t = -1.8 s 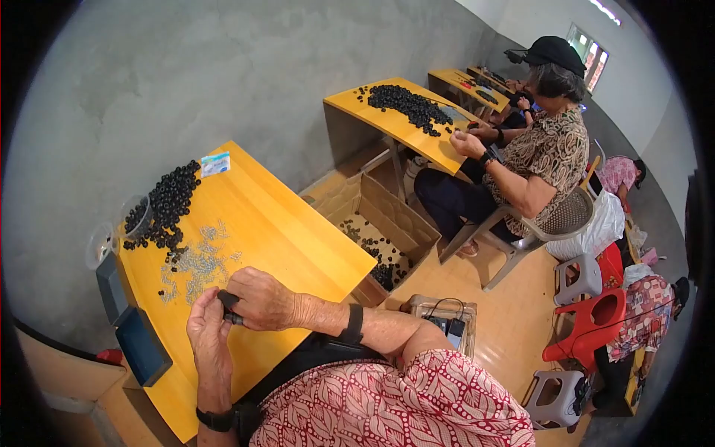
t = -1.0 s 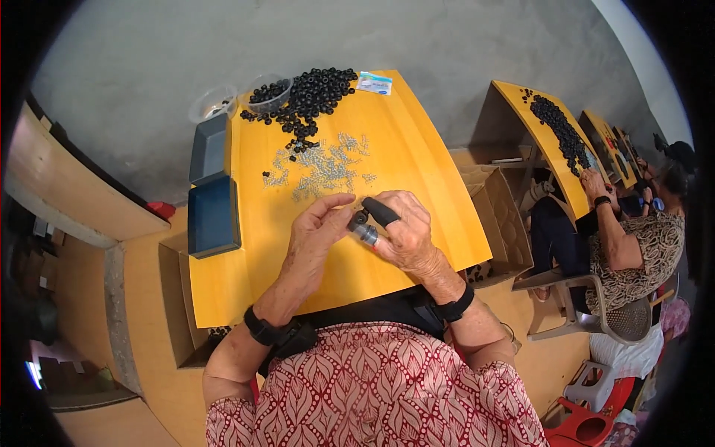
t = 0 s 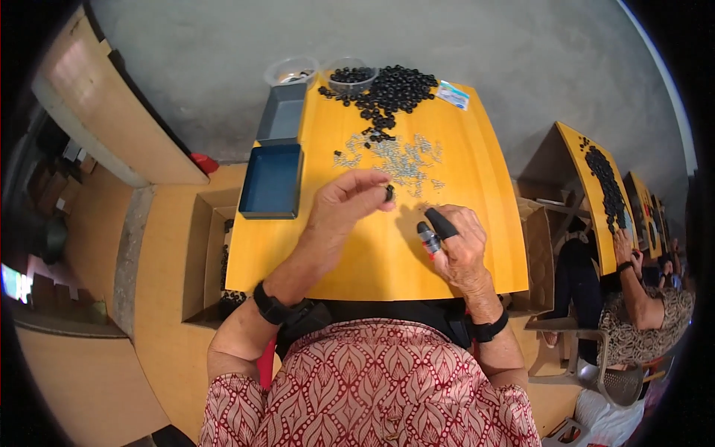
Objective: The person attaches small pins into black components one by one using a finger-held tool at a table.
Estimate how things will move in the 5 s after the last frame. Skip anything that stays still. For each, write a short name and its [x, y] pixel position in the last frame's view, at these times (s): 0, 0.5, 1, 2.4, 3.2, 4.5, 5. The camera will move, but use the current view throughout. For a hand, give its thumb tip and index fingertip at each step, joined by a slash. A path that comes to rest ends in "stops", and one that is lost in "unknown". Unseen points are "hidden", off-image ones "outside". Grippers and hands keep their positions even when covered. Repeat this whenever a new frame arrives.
black plastic ring component: [389, 193] [174, 186] hidden hidden hidden hidden hidden
left hand: [379, 192]/[387, 180] [166, 187]/[169, 176] [184, 229]/[184, 223] [204, 179]/[211, 166] [143, 145]/[150, 137] [344, 214]/[354, 212] [356, 204]/[364, 205]
right hand: [427, 231]/[432, 216] [436, 226]/[437, 213] [449, 221]/[450, 211] [555, 204]/[563, 193] [545, 226]/[550, 214] [445, 135]/[441, 125] [415, 129]/[413, 119]

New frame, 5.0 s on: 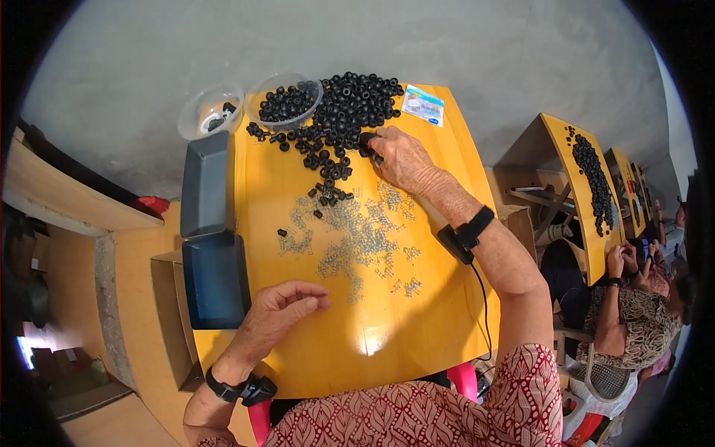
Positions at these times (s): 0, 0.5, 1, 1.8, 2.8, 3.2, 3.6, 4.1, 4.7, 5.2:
black plastic ring component: hidden [370, 200] [366, 246] [354, 240] [341, 234] [340, 233] [338, 232] [336, 230] [335, 235] [343, 234]
left hand: [315, 301]/[325, 293] [324, 262]/[333, 251] [356, 241]/[360, 231] [348, 244]/[352, 234] [337, 237]/[340, 226] unknown
right hand: [377, 159]/[373, 146] [378, 211]/[367, 188] [376, 260]/[362, 232] [425, 197]/[432, 190] [414, 211]/[412, 198] [416, 221]/[415, 209] [427, 222]/[433, 217] [400, 221]/[399, 208] [398, 229]/[390, 213] [387, 234]/[385, 222]

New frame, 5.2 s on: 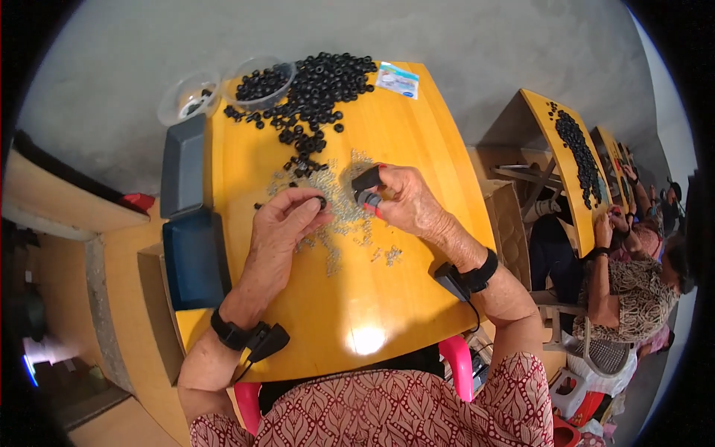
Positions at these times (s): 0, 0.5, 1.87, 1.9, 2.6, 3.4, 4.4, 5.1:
black plastic ring component: [320, 202] [329, 214] [275, 240] [274, 242] [285, 240] [295, 241] stops
left hand: [311, 201]/[318, 192] [326, 217]/[326, 205] [279, 247]/[272, 228] [275, 249]/[268, 230] [283, 248]/[275, 229] [292, 249]/[288, 228] stops
right hand: [366, 203]/[364, 191] [352, 238]/[346, 223] [486, 205]/[487, 197] [482, 205]/[482, 197] [442, 218]/[443, 207] [445, 214]/[448, 210] [448, 208]/[448, 200] [454, 206]/[457, 206]

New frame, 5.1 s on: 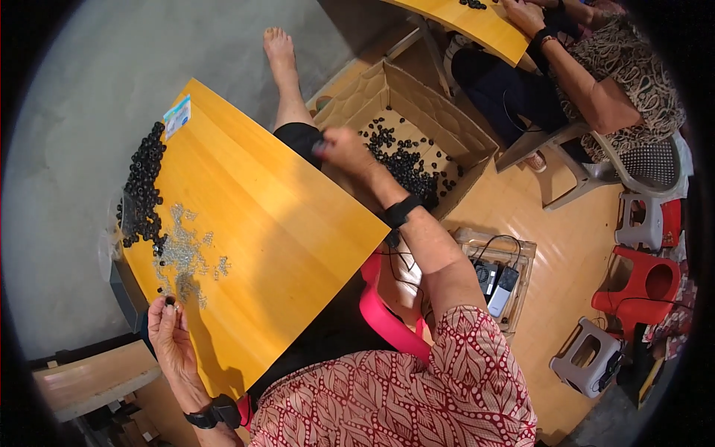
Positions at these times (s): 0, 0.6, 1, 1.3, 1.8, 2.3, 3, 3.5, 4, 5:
black plastic ring component: [170, 301] [173, 299] [176, 299] [171, 296] [180, 300] [173, 302] [181, 308] [186, 312] [186, 306] [200, 315]
left hand: [170, 308]/[162, 297] [171, 305]/[165, 293] [175, 307]/[168, 296] [171, 303]/[164, 293] [181, 307]/[172, 296] [173, 311]/[166, 294] [184, 317]/[177, 303] [190, 321]/[184, 307] [186, 316]/[186, 301] [202, 323]/[196, 306]
right hand: [318, 147]/[325, 143] [320, 135]/[323, 126] [317, 139]/[324, 134] [312, 140]/[310, 123] [352, 115]/[354, 103] [203, 288]/[184, 271] [203, 328]/[194, 323] [210, 326]/[194, 325] [209, 326]/[201, 322] [213, 314]/[199, 310]

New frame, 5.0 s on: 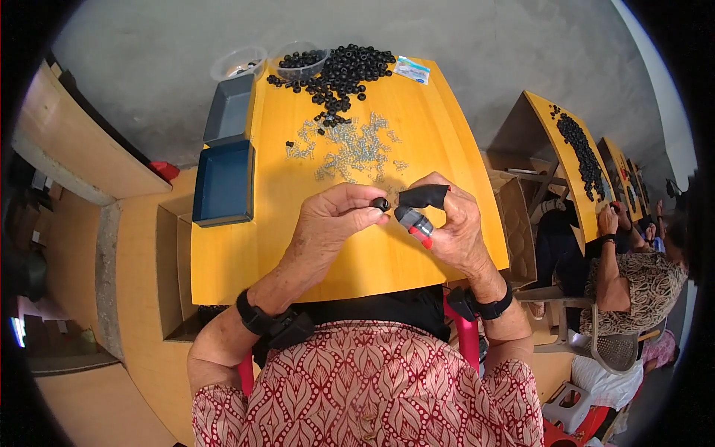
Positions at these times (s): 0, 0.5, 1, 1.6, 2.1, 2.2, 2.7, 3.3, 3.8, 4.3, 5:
black plastic ring component: [380, 205] [372, 205] [360, 197] [325, 157] [318, 163] [318, 165] [316, 168] [321, 150] [338, 154] [358, 171] [378, 197]
small silver metal pin: [381, 203] hidden hidden [326, 157] [319, 163] [319, 165] [317, 168] [322, 148] [339, 154] [359, 170] [382, 197]
small black plastic insert: hidden hidden hidden hidden hidden hidden [336, 125] [332, 154] [349, 163] [369, 182] [396, 195]
left hand: [375, 212]/[381, 195] [369, 214]/[374, 200] [357, 205]/[361, 193] [320, 160]/[326, 152] [315, 166]/[321, 158] [315, 169]/[320, 160] [312, 172]/[316, 164] [319, 156]/[319, 146] [337, 162]/[335, 149] [354, 178]/[358, 164] [374, 201]/[384, 190]
right hand: [401, 217]/[405, 203] [393, 221]/[397, 205] [385, 217]/[380, 203] [378, 113]/[380, 106] [353, 125]/[358, 118] [346, 126]/[350, 117] [341, 127]/[339, 113] [350, 165]/[351, 153] [359, 176]/[361, 159] [379, 197]/[380, 178] [406, 209]/[407, 192]

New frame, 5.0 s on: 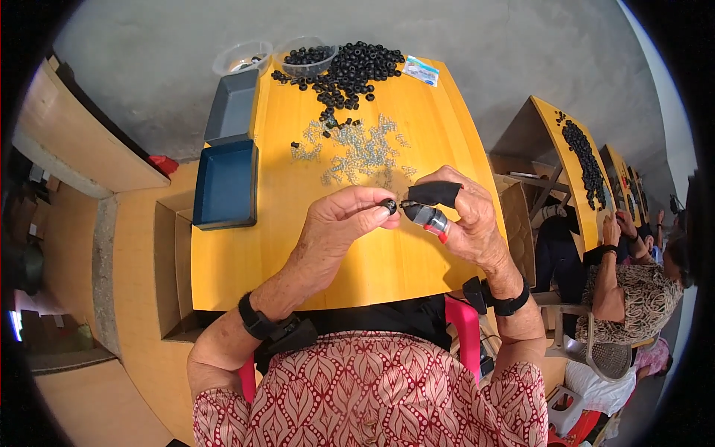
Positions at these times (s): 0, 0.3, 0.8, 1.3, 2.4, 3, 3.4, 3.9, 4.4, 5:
black plastic ring component: [388, 206] [392, 212] [391, 212] [392, 211] [399, 216] [399, 214] [403, 216] [403, 217] hidden hidden
left hand: [383, 211]/[393, 199] [387, 217]/[395, 204] [386, 218]/[392, 207] [389, 217]/[396, 206] [395, 222]/[401, 211] [394, 214]/[402, 210] [395, 215]/[402, 212] [399, 222]/[401, 218] [399, 220]/[404, 216] [391, 217]/[395, 213]
right hand: [416, 219]/[418, 203] [416, 221]/[417, 205] [419, 219]/[415, 205] [414, 223]/[412, 217] [405, 237]/[413, 219] [398, 236]/[406, 201] [403, 231]/[410, 207] [407, 235]/[413, 212] [405, 234]/[420, 223] [401, 235]/[412, 224]

